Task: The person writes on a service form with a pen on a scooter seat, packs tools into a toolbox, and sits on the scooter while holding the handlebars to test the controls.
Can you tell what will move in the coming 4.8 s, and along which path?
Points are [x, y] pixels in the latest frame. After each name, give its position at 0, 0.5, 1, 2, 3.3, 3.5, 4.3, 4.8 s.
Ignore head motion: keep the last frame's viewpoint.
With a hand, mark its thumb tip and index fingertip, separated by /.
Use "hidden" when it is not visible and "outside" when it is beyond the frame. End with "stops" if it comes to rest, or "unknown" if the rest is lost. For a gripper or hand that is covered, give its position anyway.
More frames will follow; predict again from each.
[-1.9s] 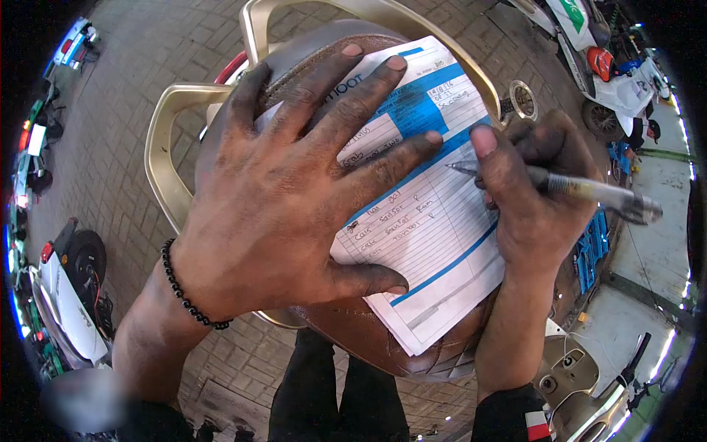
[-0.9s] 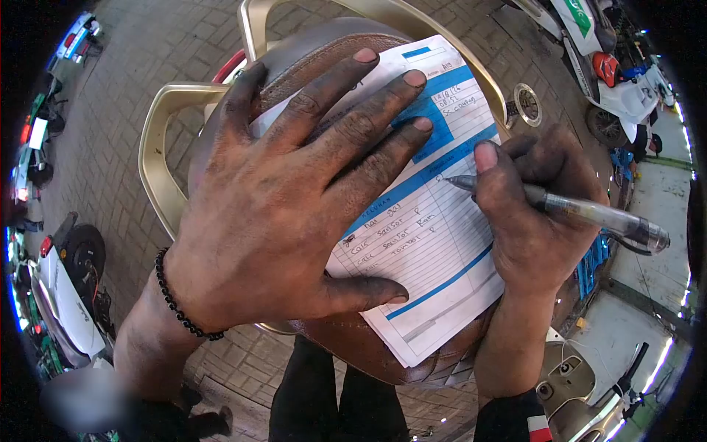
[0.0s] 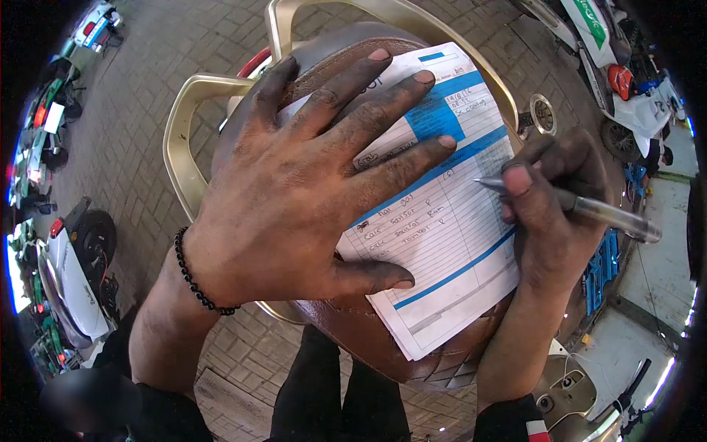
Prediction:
clear gray ballpoint pen: [572, 203] [573, 218] [571, 216] [562, 219] [560, 216] [561, 214] [566, 221] [567, 218]
left hand: [397, 290]/[437, 151] [392, 285]/[428, 151] [394, 180]/[421, 139] [406, 161]/[407, 127] [406, 156]/[407, 117] [403, 163]/[405, 123] [405, 160]/[405, 122] [410, 165]/[402, 125]
right hand: [505, 161]/[545, 165] [494, 175]/[533, 191] [493, 169]/[528, 188] [481, 171]/[515, 188] [473, 168]/[518, 198] [478, 165]/[521, 192] [490, 189]/[531, 189] [494, 199]/[525, 194]

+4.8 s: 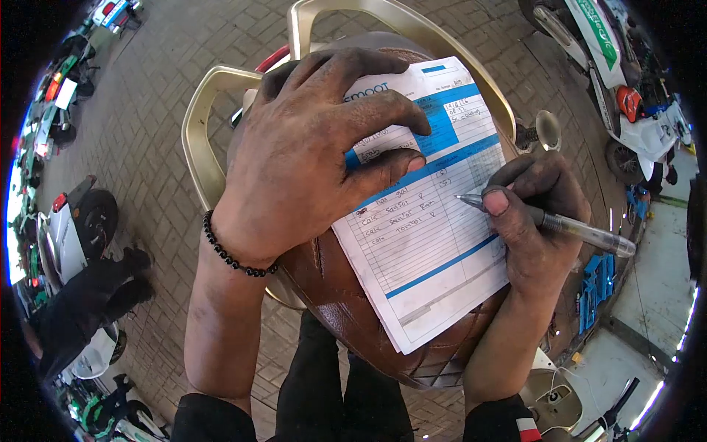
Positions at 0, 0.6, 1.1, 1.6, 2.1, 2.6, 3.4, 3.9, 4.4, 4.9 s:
left hand: [407, 164]/[402, 128] [404, 172]/[402, 121] [401, 171]/[404, 119] [406, 174]/[406, 120] [404, 174]/[406, 119] [405, 174]/[407, 118] [406, 174]/[401, 118] [410, 176]/[405, 118] [408, 174]/[411, 116] [402, 169]/[412, 117]
right hand: [481, 198]/[512, 198] [473, 188]/[505, 201] [470, 188]/[505, 201] [472, 185]/[501, 203] [478, 181]/[506, 202] [467, 188]/[494, 203] [476, 196]/[511, 213] [474, 199]/[510, 213] [481, 196]/[512, 208] [476, 192]/[505, 208]

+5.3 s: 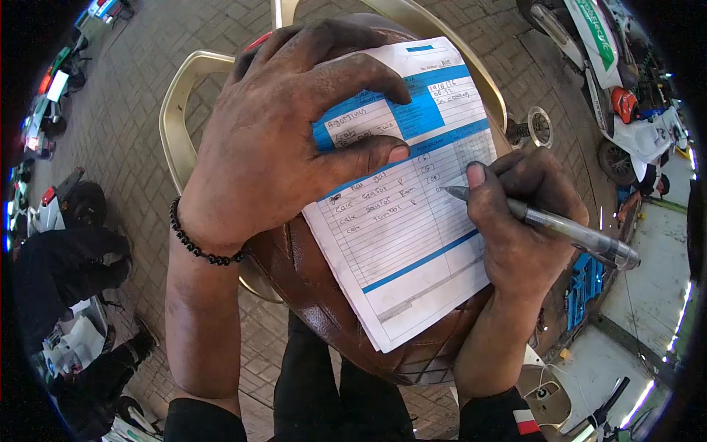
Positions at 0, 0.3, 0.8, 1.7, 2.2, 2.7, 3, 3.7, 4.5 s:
clear gray ballpoint pen: [545, 220] [548, 218] [541, 220] [474, 335] [461, 339] [471, 343] [480, 337] [495, 333] [474, 346]
left hand: [381, 153]/[391, 97] [379, 149]/[390, 94] [381, 148]/[395, 95] [360, 201]/[412, 137] [369, 223]/[435, 152] [362, 221]/[443, 137] [350, 204]/[427, 105] unknown
right hand: [469, 176]/[495, 196] [472, 175]/[497, 193] [461, 175]/[498, 202] [396, 325]/[453, 303] [392, 310]/[436, 306] [405, 301]/[454, 303] [417, 292]/[458, 303] [440, 279]/[473, 285] [409, 310]/[449, 313]

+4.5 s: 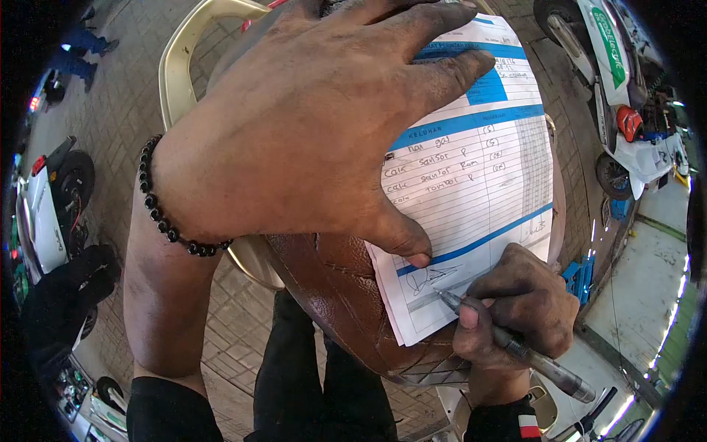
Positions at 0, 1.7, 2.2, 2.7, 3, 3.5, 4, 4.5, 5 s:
clear gray ballpoint pen: [517, 347] [521, 345] [526, 344] [538, 340] [542, 338] [536, 336] [532, 335] [566, 317] [593, 290]
right hand: [444, 306]/[489, 311] [459, 296]/[498, 312] [467, 294]/[502, 301] [472, 298]/[511, 302] [484, 292]/[518, 300] [473, 286]/[512, 296] [475, 279]/[510, 293] [562, 303]/[573, 281] [615, 284]/[599, 216]

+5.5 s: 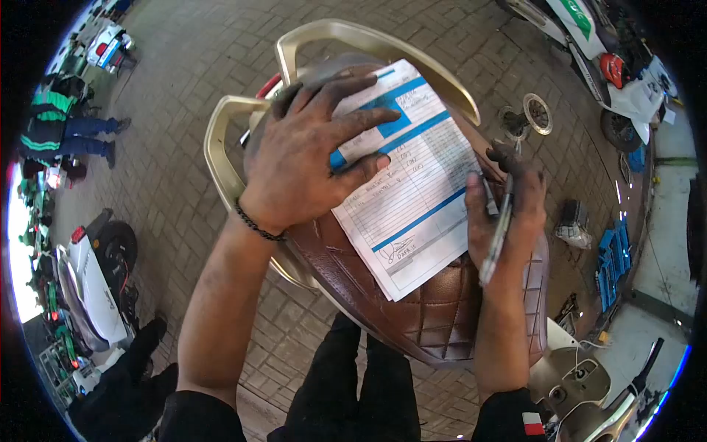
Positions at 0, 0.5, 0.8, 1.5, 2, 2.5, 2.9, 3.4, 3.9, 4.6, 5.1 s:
clear gray ballpoint pen: [504, 219] [517, 251] [517, 256] [573, 279] [419, 342] [511, 263] [464, 215] [448, 215] [449, 212] [457, 209] [454, 210]
white and blue service form: [400, 181] [400, 181] [408, 179] [485, 170] [433, 204] [433, 229] [427, 232] stops
left hand: [386, 162]/[394, 117] [379, 154]/[384, 108] [384, 156]/[385, 107] [389, 150]/[353, 69] [384, 169]/[389, 128] [391, 247]/[381, 159] [374, 246]/[380, 184] [371, 234]/[363, 184] [372, 234]/[364, 186] [371, 235]/[367, 182] [370, 238]/[370, 184]
right hand: [476, 178]/[500, 153] [487, 204]/[513, 189] [484, 209]/[512, 190] [559, 211]/[582, 203] [401, 329]/[391, 314] [507, 257]/[435, 172] [373, 197]/[413, 214] [369, 191]/[410, 206] [373, 186]/[407, 201] [385, 180]/[426, 206] [386, 177]/[425, 205]

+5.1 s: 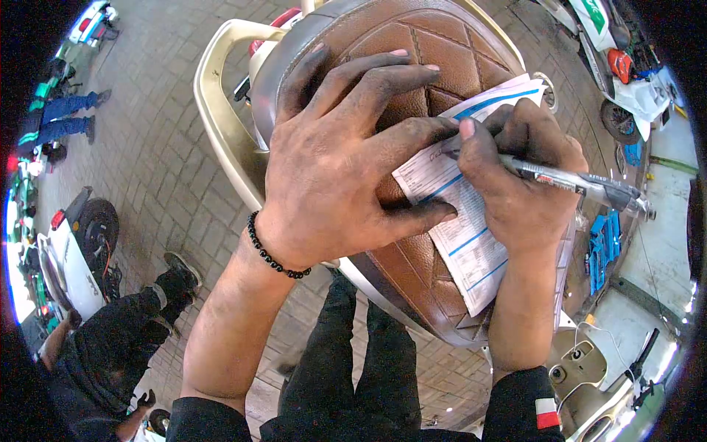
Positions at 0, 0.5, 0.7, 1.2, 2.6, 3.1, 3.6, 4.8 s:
clear gray ballpoint pen: [547, 175] [554, 173] [555, 172] [556, 173] [536, 199] [613, 186] [596, 184] [595, 163]
left hand: [426, 201]/[438, 131] [426, 202]/[441, 128] [426, 203]/[441, 129] [426, 205]/[442, 126] [422, 177]/[386, 101] [411, 157]/[359, 148] [411, 182]/[381, 194] [418, 173]/[433, 140]
right hand: [461, 124]/[509, 164] [466, 124]/[506, 156] [469, 116]/[513, 153] [473, 118]/[511, 154] [544, 132]/[539, 85] [608, 132]/[584, 100] [581, 131]/[568, 95] [540, 134]/[551, 141]

